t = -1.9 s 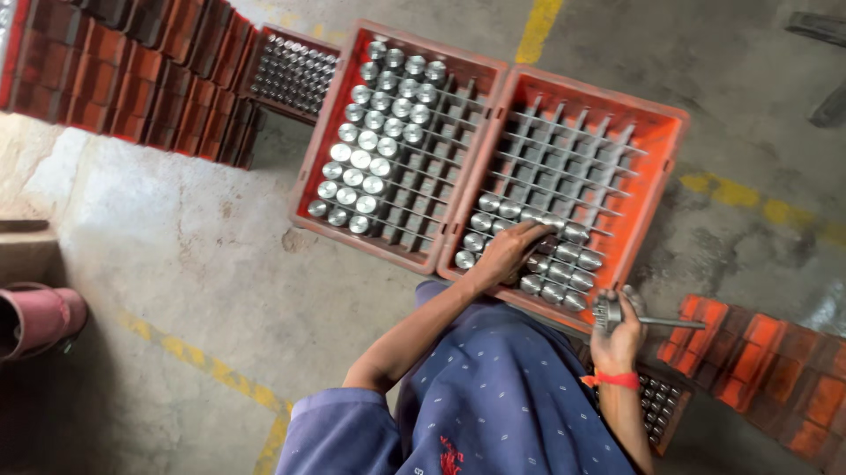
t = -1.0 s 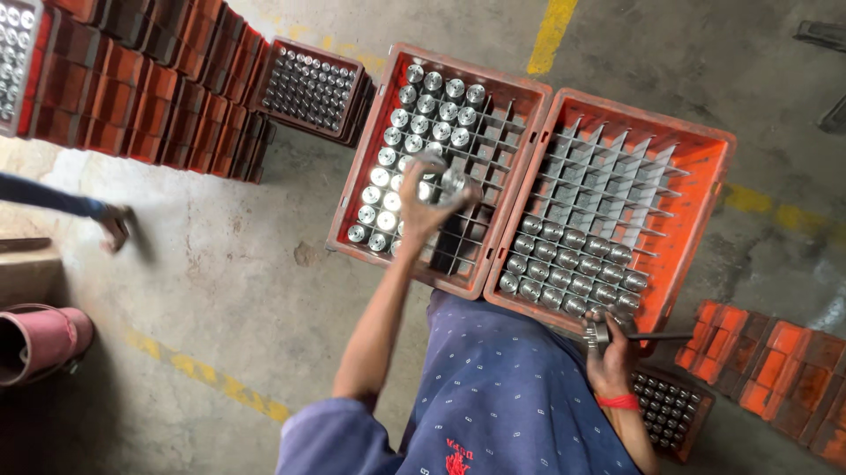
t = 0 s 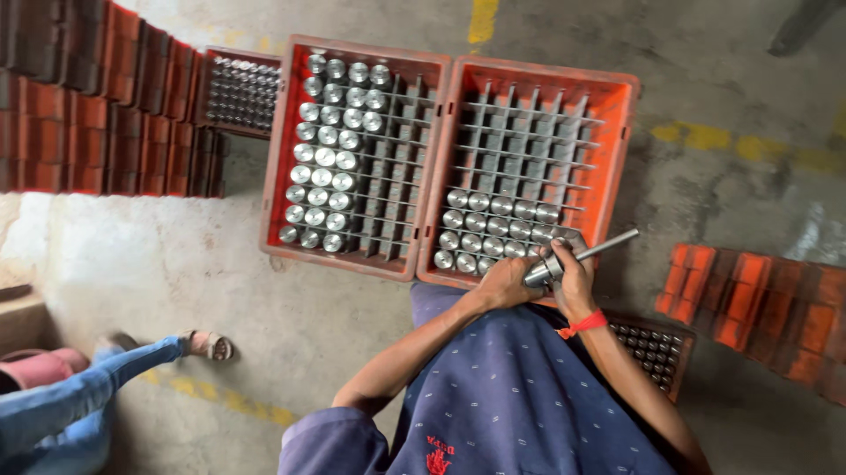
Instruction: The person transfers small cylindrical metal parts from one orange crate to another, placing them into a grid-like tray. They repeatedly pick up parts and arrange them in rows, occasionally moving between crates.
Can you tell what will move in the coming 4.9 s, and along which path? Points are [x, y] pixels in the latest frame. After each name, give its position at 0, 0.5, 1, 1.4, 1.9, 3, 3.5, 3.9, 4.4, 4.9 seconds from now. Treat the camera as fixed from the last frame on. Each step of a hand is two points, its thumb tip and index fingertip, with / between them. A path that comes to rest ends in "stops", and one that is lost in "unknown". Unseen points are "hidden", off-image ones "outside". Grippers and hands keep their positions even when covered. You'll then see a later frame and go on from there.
metal gauge tool with long rod: [571, 259] [632, 265] [604, 267] [566, 264] [542, 238] hidden [611, 216] [536, 261] [540, 242] [559, 248]
steel cylinder: [537, 274] [561, 220] [570, 217] [570, 217] [570, 217] [570, 211] stops
steel cylinder: [332, 241] [332, 241] [323, 237] [316, 234] [482, 247] [459, 169] stops
steel cylinder: [336, 222] [336, 222] [336, 222] [336, 222] [336, 222] [336, 222] [336, 222] [328, 209] [479, 250] [522, 266]
left hand: [545, 293]/[542, 266] [543, 246]/[566, 217] [360, 238]/[345, 214] [334, 242]/[315, 227] [497, 258]/[487, 237] [447, 197]/[456, 170] [353, 215]/[330, 187] [350, 218]/[329, 198] [494, 257]/[489, 236] [535, 290]/[523, 271]
right hand: [555, 242]/[556, 238] [631, 244]/[634, 238] [601, 246]/[600, 240] [561, 242]/[561, 236] [527, 220]/[530, 212] [578, 238]/[567, 202] [612, 190]/[594, 197] [533, 242]/[520, 253] [527, 223]/[529, 216] [548, 228]/[547, 225]

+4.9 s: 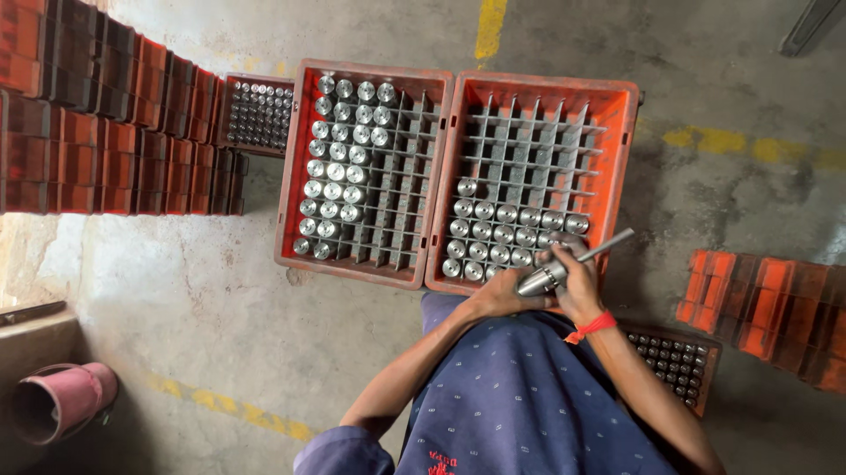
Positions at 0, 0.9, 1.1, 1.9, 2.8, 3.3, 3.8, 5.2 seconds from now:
metal gauge tool with long rod: [571, 264] [604, 273] [561, 263] [545, 258] [596, 275] [570, 272] [541, 263] [638, 259]
steel cylinder: [534, 282] [484, 188] stops
steel cylinder: [350, 212] [350, 212] [355, 212] [510, 275] [504, 192] stops
steel cylinder: [353, 194] [353, 194] [353, 194] [353, 194] [353, 194] [357, 194] [424, 225] [530, 196]
left hand: [548, 307]/[536, 288] [368, 221]/[352, 198] [373, 214]/[357, 195] [525, 291]/[517, 262] [488, 224]/[505, 197] [373, 205]/[361, 180] [455, 229]/[449, 224] [505, 218]/[536, 187]
right hand: [559, 245]/[557, 242] [617, 249]/[600, 252] [563, 241]/[547, 250] [533, 239]/[537, 233] [596, 250]/[595, 243] [575, 250]/[558, 259] [526, 248]/[525, 243] [637, 234]/[638, 227]

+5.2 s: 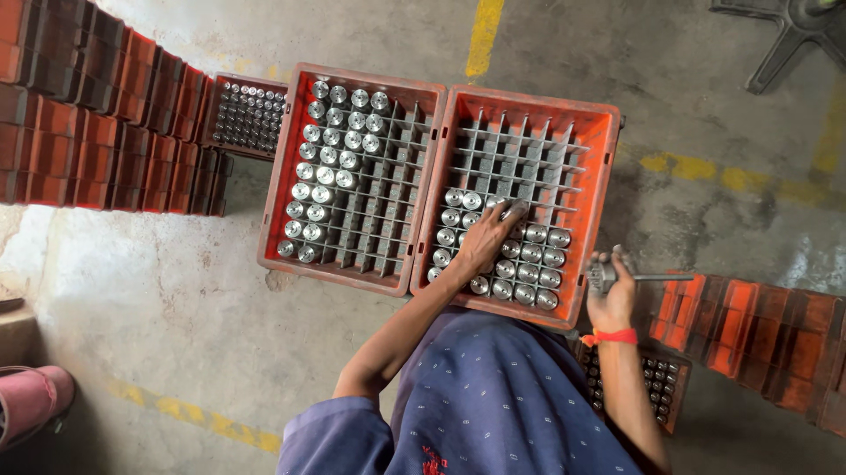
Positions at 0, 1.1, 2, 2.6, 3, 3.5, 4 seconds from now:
metal gauge tool with long rod: [616, 277] [543, 290] [616, 283] [608, 309] [582, 305] [542, 283] [548, 288]
steel cylinder: [344, 178] [375, 218] [524, 250] [538, 213] stops
steel cylinder: [348, 160] [348, 160] [348, 160] [348, 160] [353, 159] [436, 240] [518, 300]
left hand: [490, 232]/[521, 203] [401, 232]/[402, 216] [532, 268]/[520, 237] [436, 208]/[443, 192] [368, 162]/[348, 144] [459, 249]/[458, 243] [526, 323]/[520, 307]
right hand: [615, 253]/[617, 247] [538, 272]/[530, 272] [627, 260]/[615, 254] [619, 287]/[608, 282] [591, 283]/[581, 280] [538, 258]/[531, 258] [540, 266]/[532, 265]

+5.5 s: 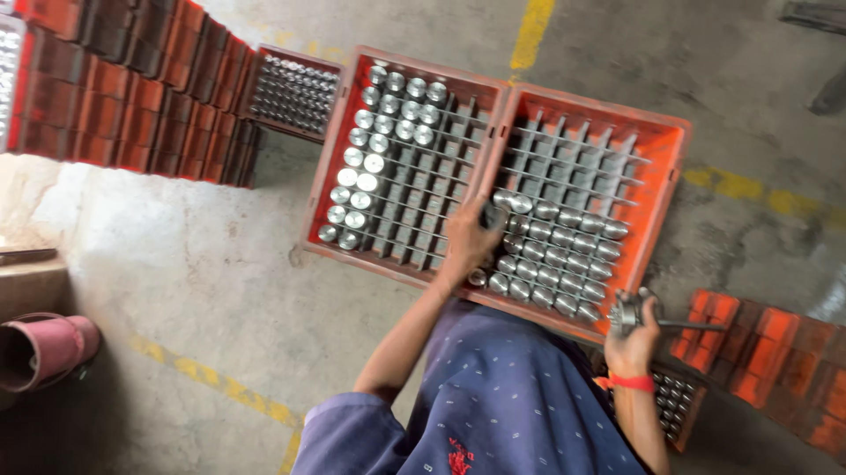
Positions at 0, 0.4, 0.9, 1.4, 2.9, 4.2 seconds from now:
metal gauge tool with long rod: [641, 318] [603, 317] [574, 291] [559, 293] [597, 325] [634, 295]
steel cylinder: [423, 135] [431, 137] [471, 230] [533, 300] [511, 178] [511, 178]
steel cylinder: [404, 129] [404, 129] [404, 129] [404, 129] [398, 157] [528, 183]
left hand: [502, 209]/[489, 209] [445, 140]/[427, 121] [496, 238]/[496, 233] [542, 324]/[537, 300] [420, 162]/[402, 141] [511, 201]/[541, 174]
right hand: [657, 296]/[643, 290] [617, 295]/[606, 292] [577, 267]/[567, 265] [552, 271]/[542, 270] [608, 302]/[598, 297] [652, 272]/[634, 266]

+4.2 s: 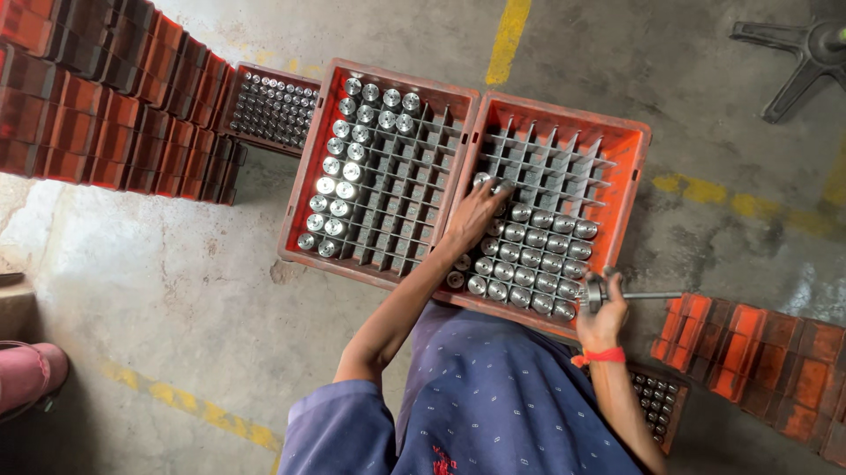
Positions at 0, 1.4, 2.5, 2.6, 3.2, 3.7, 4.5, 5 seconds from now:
metal gauge tool with long rod: [608, 294] [546, 273] [609, 315] [613, 328] [579, 336] [552, 290] [628, 315] [613, 353]
steel cylinder: [404, 123] [497, 285] [527, 196] stops
steel cylinder: [386, 119] [386, 119] [386, 119] [388, 117] [381, 149] [515, 303] [544, 202] [549, 202]
left hand: [487, 207]/[514, 181] [509, 300]/[504, 282] [456, 163]/[457, 148] [414, 147]/[410, 121] [406, 160]/[386, 138] [523, 322]/[517, 301] [523, 216]/[549, 192] [424, 118]/[407, 96]
right hand: [623, 271]/[607, 267] [546, 251]/[536, 252] [623, 290]/[610, 284] [628, 302]/[614, 295] [590, 317]/[584, 310] [558, 266]/[545, 268] [643, 295]/[629, 290] [628, 332]/[612, 325]

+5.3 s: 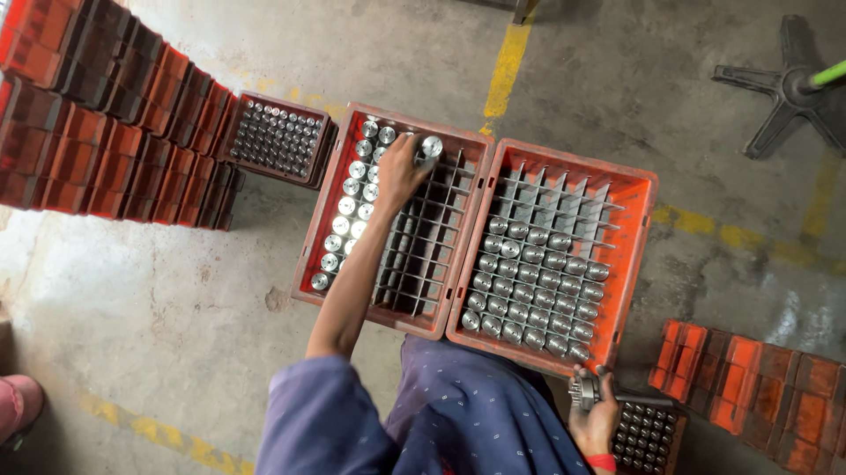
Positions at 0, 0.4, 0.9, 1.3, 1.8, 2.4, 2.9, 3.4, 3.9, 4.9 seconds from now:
metal gauge tool with long rod: [600, 393] [565, 337] [555, 332] [641, 335] [624, 352] [599, 384] [565, 320] [589, 327] [627, 351] [568, 340]
steel cylinder: [431, 146] [484, 281] [530, 345] [563, 257] [579, 247] stops
steel cylinder: [405, 140] [405, 140] [405, 140] [405, 140] [405, 140] [409, 144] [509, 320] [552, 336] [598, 250] [598, 250]
left hand: [438, 156]/[422, 132] [505, 291]/[493, 290] [539, 365]/[532, 340] [561, 272]/[556, 240] [491, 211]/[490, 194] [421, 149]/[404, 132] [519, 334]/[515, 309] [557, 356]/[556, 321] [569, 269]/[577, 254] [342, 278]/[333, 266]
right hand: [614, 372]/[599, 365] [568, 315]/[559, 316] [551, 309]/[541, 310] [661, 312]/[644, 307] [637, 329]/[622, 323] [614, 364]/[601, 356] [567, 298]/[556, 301] [603, 304]/[592, 305] [644, 330]/[628, 326] [568, 318]/[556, 323]

